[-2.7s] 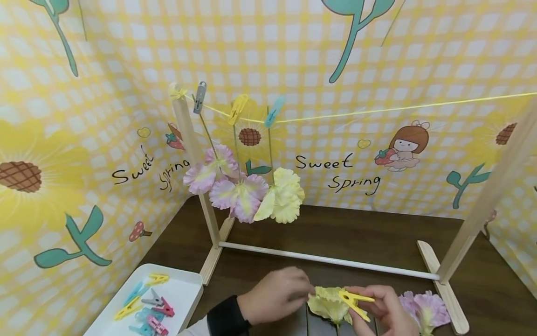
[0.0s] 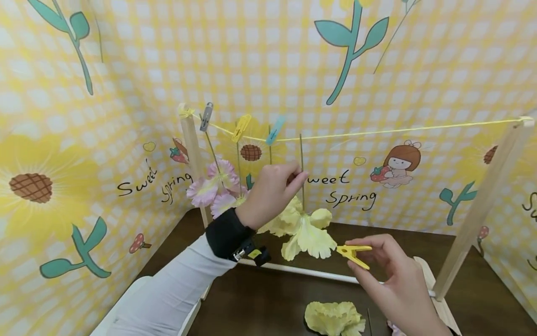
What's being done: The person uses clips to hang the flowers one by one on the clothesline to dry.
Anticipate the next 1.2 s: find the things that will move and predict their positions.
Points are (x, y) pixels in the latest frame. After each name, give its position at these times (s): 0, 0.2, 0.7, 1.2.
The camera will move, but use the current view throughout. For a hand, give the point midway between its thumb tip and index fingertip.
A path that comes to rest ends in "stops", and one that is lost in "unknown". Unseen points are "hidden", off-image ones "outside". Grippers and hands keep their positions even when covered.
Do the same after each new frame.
yellow clothespin: (352, 254) (352, 226) (335, 129) (320, 122)
yellow flower with stem: (305, 227) (307, 218) (302, 212) (301, 210)
left hand: (295, 181) (297, 172) (297, 166) (299, 163)
right hand: (343, 255) (344, 226) (324, 133) (314, 122)

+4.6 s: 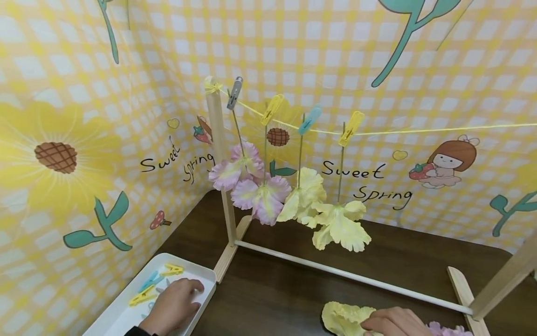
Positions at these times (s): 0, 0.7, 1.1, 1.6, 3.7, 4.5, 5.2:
red clothespin: hidden hidden (181, 298) (176, 288) (433, 325) (452, 324) (439, 328)
yellow flower with stem: (346, 319) (346, 319) (346, 319) (346, 319) (346, 319) (367, 321) (338, 328)
left hand: (194, 297) (180, 309) (181, 300) (179, 273) outside outside outside
right hand: (353, 329) (348, 323) (350, 326) (343, 320) (422, 315) (443, 315) (430, 319)

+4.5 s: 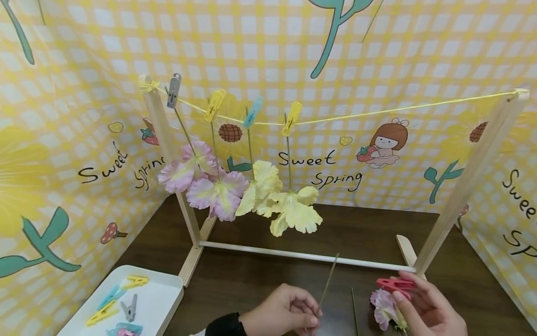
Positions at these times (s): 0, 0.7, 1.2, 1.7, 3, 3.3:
red clothespin: (394, 286) (385, 291) (383, 291) (390, 292) (353, 94) hidden
yellow flower with stem: (323, 297) (301, 310) (304, 304) (318, 299) (322, 214) hidden
left hand: (310, 319) (296, 319) (292, 316) (308, 314) (321, 158) unknown
right hand: (387, 279) (377, 285) (375, 284) (383, 283) (345, 94) unknown

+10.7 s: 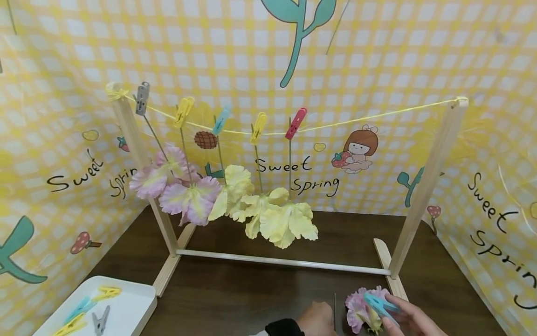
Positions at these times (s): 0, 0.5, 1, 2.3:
light blue clothespin: (380, 305) (388, 307) (412, 270) (343, 110)
yellow flower with stem: (333, 303) (348, 301) (337, 284) (329, 226)
right hand: (377, 302) (389, 296) (409, 261) (339, 101)

